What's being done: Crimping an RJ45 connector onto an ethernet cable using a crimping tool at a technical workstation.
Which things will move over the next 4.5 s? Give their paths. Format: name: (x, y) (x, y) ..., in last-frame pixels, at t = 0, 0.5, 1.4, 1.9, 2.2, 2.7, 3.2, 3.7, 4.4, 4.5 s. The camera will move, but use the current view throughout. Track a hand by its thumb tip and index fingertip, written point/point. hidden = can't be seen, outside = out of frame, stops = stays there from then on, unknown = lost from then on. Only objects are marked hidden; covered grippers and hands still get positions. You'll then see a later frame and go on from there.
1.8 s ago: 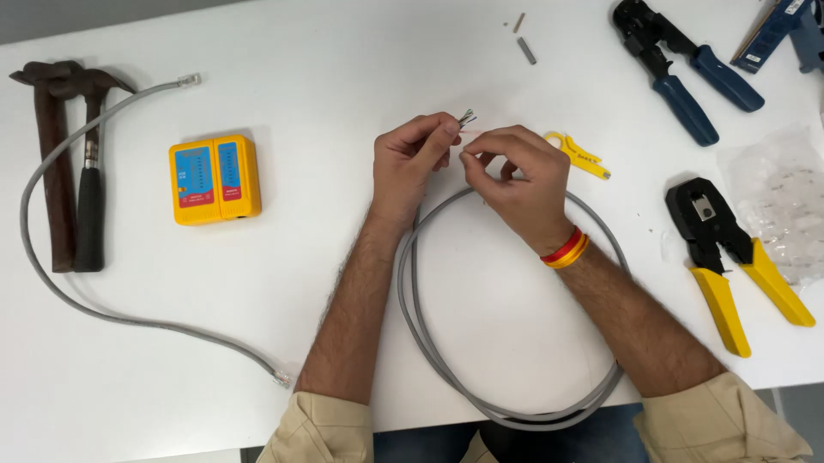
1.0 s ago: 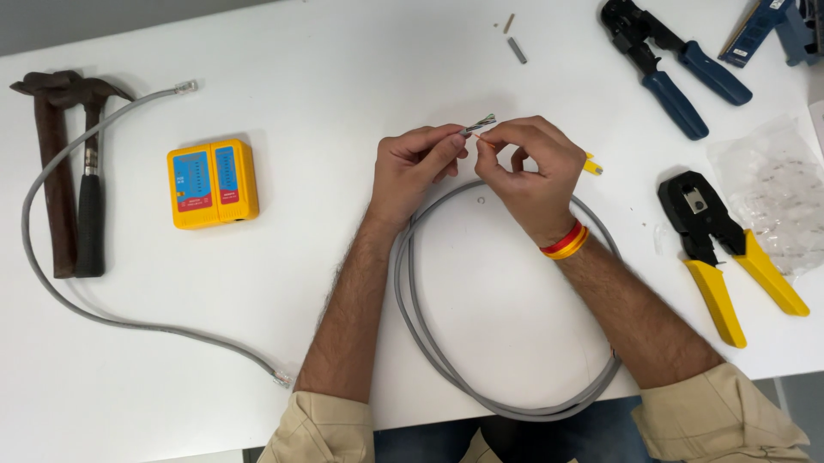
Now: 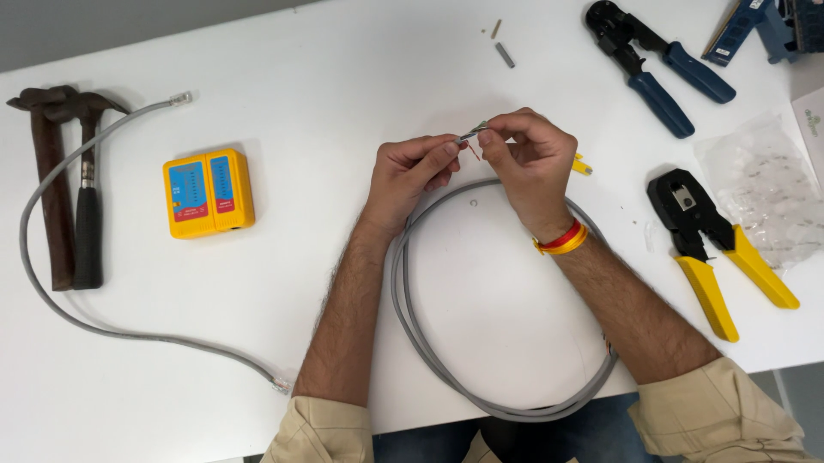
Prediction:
coiled grey ethernet cable: (407, 316) (407, 318) (405, 323) (409, 333) (418, 338) stops
left hand: (452, 147)/(464, 145) (444, 140)/(452, 129) (454, 148)/(460, 139) (450, 158)/(453, 146) (454, 165)/(459, 156) (460, 163)/(466, 155) (459, 167)/(464, 158) (459, 170)/(464, 161) (435, 151)/(441, 138) (440, 153)/(448, 142)
right hand: (483, 133)/(484, 127) (470, 149)/(476, 147) (483, 132)/(485, 124) (483, 137)/(481, 133) (462, 168)/(463, 154) (467, 168)/(471, 155) (476, 173)/(475, 159) (479, 154)/(479, 145) (455, 138)/(451, 133) (458, 139)/(453, 138)

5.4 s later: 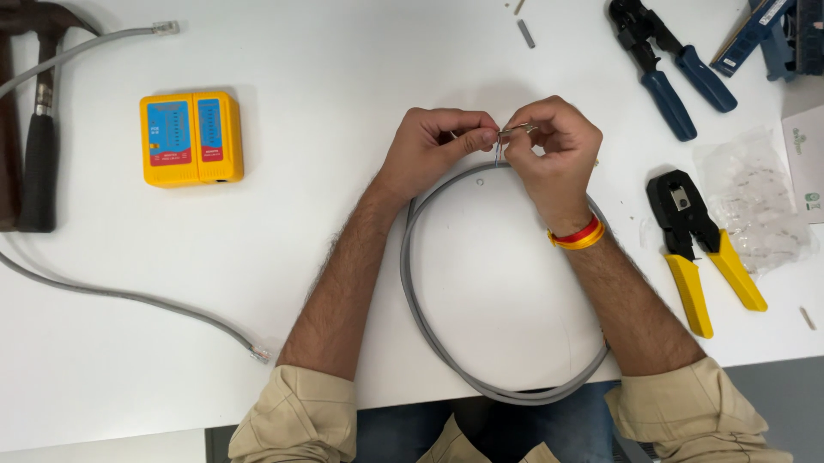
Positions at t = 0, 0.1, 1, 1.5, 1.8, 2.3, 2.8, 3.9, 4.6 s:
left hand: (490, 135)/(497, 131) (491, 137)/(499, 134) (490, 137)/(497, 130) (486, 129)/(493, 132) (485, 137)/(494, 136) (488, 144)/(499, 144) (484, 146)/(496, 144) (490, 154)/(496, 155) (489, 165)/(497, 161)
right hand: (516, 128)/(513, 126) (517, 130)/(512, 128) (501, 127)/(496, 124) (519, 141)/(513, 135) (517, 139)/(517, 139) (509, 153)/(505, 152) (525, 142)/(508, 153) (539, 143)/(523, 141) (515, 142)/(501, 151)

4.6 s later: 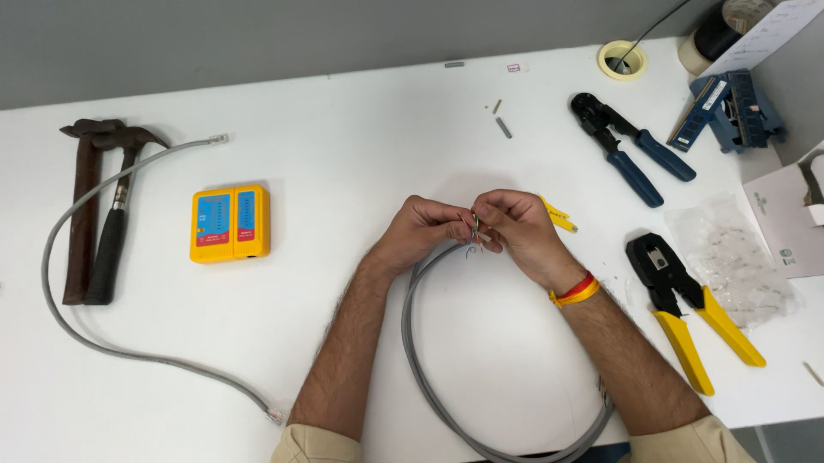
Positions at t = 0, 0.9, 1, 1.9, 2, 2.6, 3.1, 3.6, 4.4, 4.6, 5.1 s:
left hand: (468, 227)/(475, 223) (459, 200)/(467, 190) (457, 195)/(452, 180) (459, 195)/(467, 193) (457, 195)/(467, 191) (456, 192)/(464, 189) stops
right hand: (483, 206)/(475, 215) (477, 208)/(470, 213) (477, 206)/(469, 207) (483, 198)/(477, 201) (479, 199)/(472, 201) (491, 189)/(495, 172) (487, 220)/(468, 176) (486, 217)/(466, 177) (473, 214)/(480, 164) (476, 209)/(485, 177) (474, 216)/(461, 182)

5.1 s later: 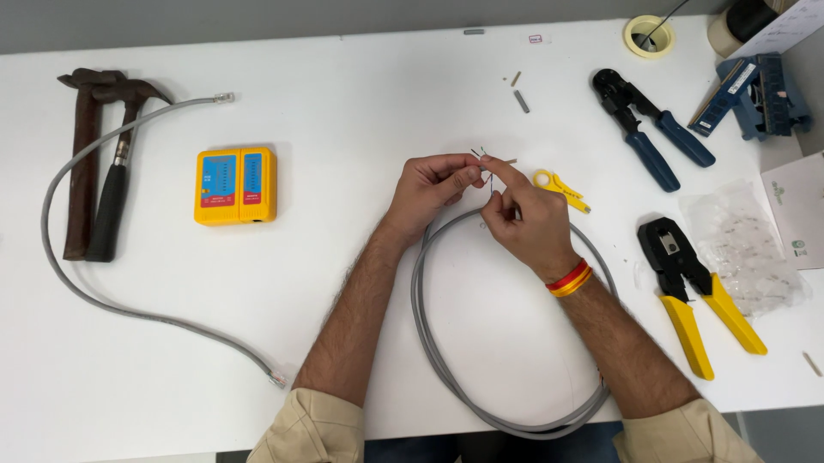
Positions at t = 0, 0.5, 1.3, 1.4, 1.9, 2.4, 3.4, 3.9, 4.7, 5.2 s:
left hand: (474, 170)/(483, 164) (474, 171)/(483, 167) (467, 168)/(475, 163) (467, 166)/(475, 163) (467, 171)/(476, 166) (472, 175)/(481, 173) (475, 179)/(483, 177) (473, 177)/(478, 173) (474, 181)/(477, 176) (477, 187)/(480, 184)
right hand: (496, 195)/(487, 157) (493, 195)/(483, 162) (501, 190)/(502, 181) (496, 191)/(494, 176) (491, 184)/(491, 172) (488, 189)/(497, 160) (484, 189)/(488, 172) (487, 187)/(494, 164) (487, 188)/(491, 180) (487, 193)/(489, 175)

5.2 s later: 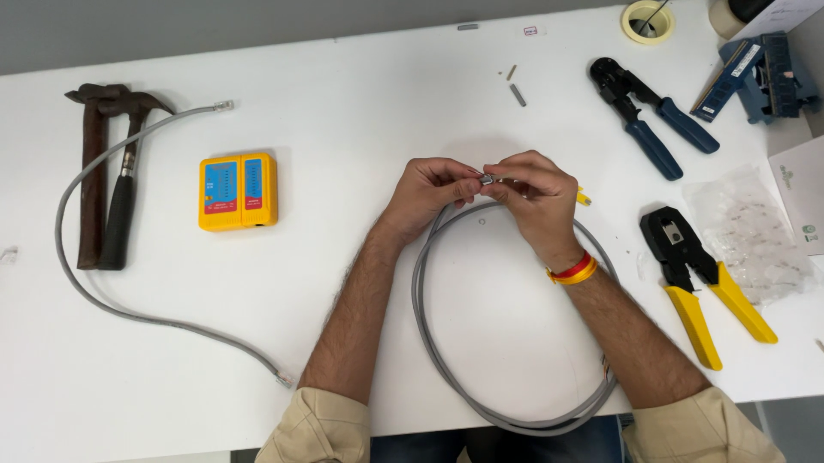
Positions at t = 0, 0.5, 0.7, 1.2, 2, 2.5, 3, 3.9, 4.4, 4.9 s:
left hand: (476, 182)/(480, 179) (461, 160)/(467, 142) (480, 167)/(482, 153) (471, 169)/(485, 169) (463, 160)/(476, 163) (470, 166)/(482, 157) (472, 167)/(496, 179) (472, 168)/(474, 199) (468, 169)/(466, 198) (460, 156)/(475, 195)

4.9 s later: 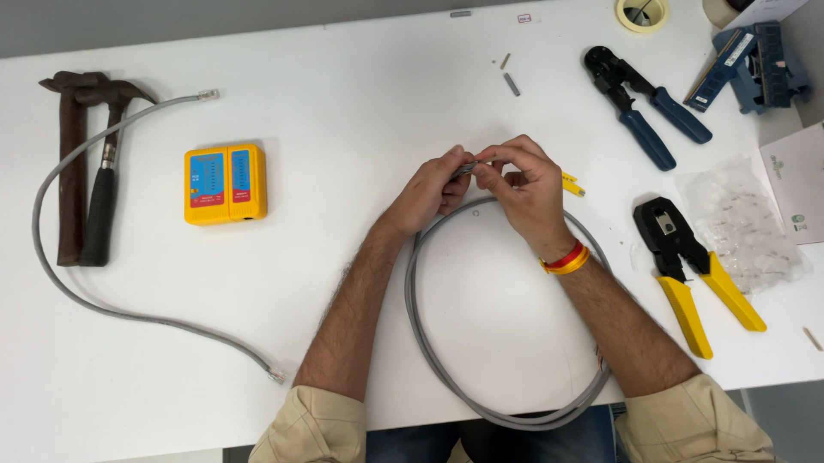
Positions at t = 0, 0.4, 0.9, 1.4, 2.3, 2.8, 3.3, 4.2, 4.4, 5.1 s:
coiled grey ethernet cable: (416, 319) (417, 318) (426, 311) (425, 307) (423, 305) (422, 301) (426, 300) (425, 304) (428, 310) (431, 312)
yellow-handled crimping tool: (684, 264) (684, 264) (684, 264) (684, 264) (684, 264) (684, 264) (673, 273) (667, 272) (597, 253) (498, 113)
small yellow wire stripper: (572, 185) (572, 185) (572, 185) (541, 170) (555, 164) (555, 164) (555, 164) (555, 164) (555, 164) hidden
left hand: (455, 143)/(471, 184) (467, 152)/(471, 187) (450, 140)/(452, 161) (448, 141)/(452, 161) (441, 137)/(446, 159) (442, 136)/(446, 156) (453, 138)/(454, 160) (446, 137)/(450, 158) stops
right hand: (475, 169)/(474, 157) (478, 171)/(478, 161) (562, 116)/(568, 114) (515, 174)/(541, 163) (611, 122)/(654, 123) (610, 127)/(661, 107) (656, 323)/(709, 300) (700, 326)/(665, 273) (657, 291)/(580, 252) (529, 192)/(501, 134)

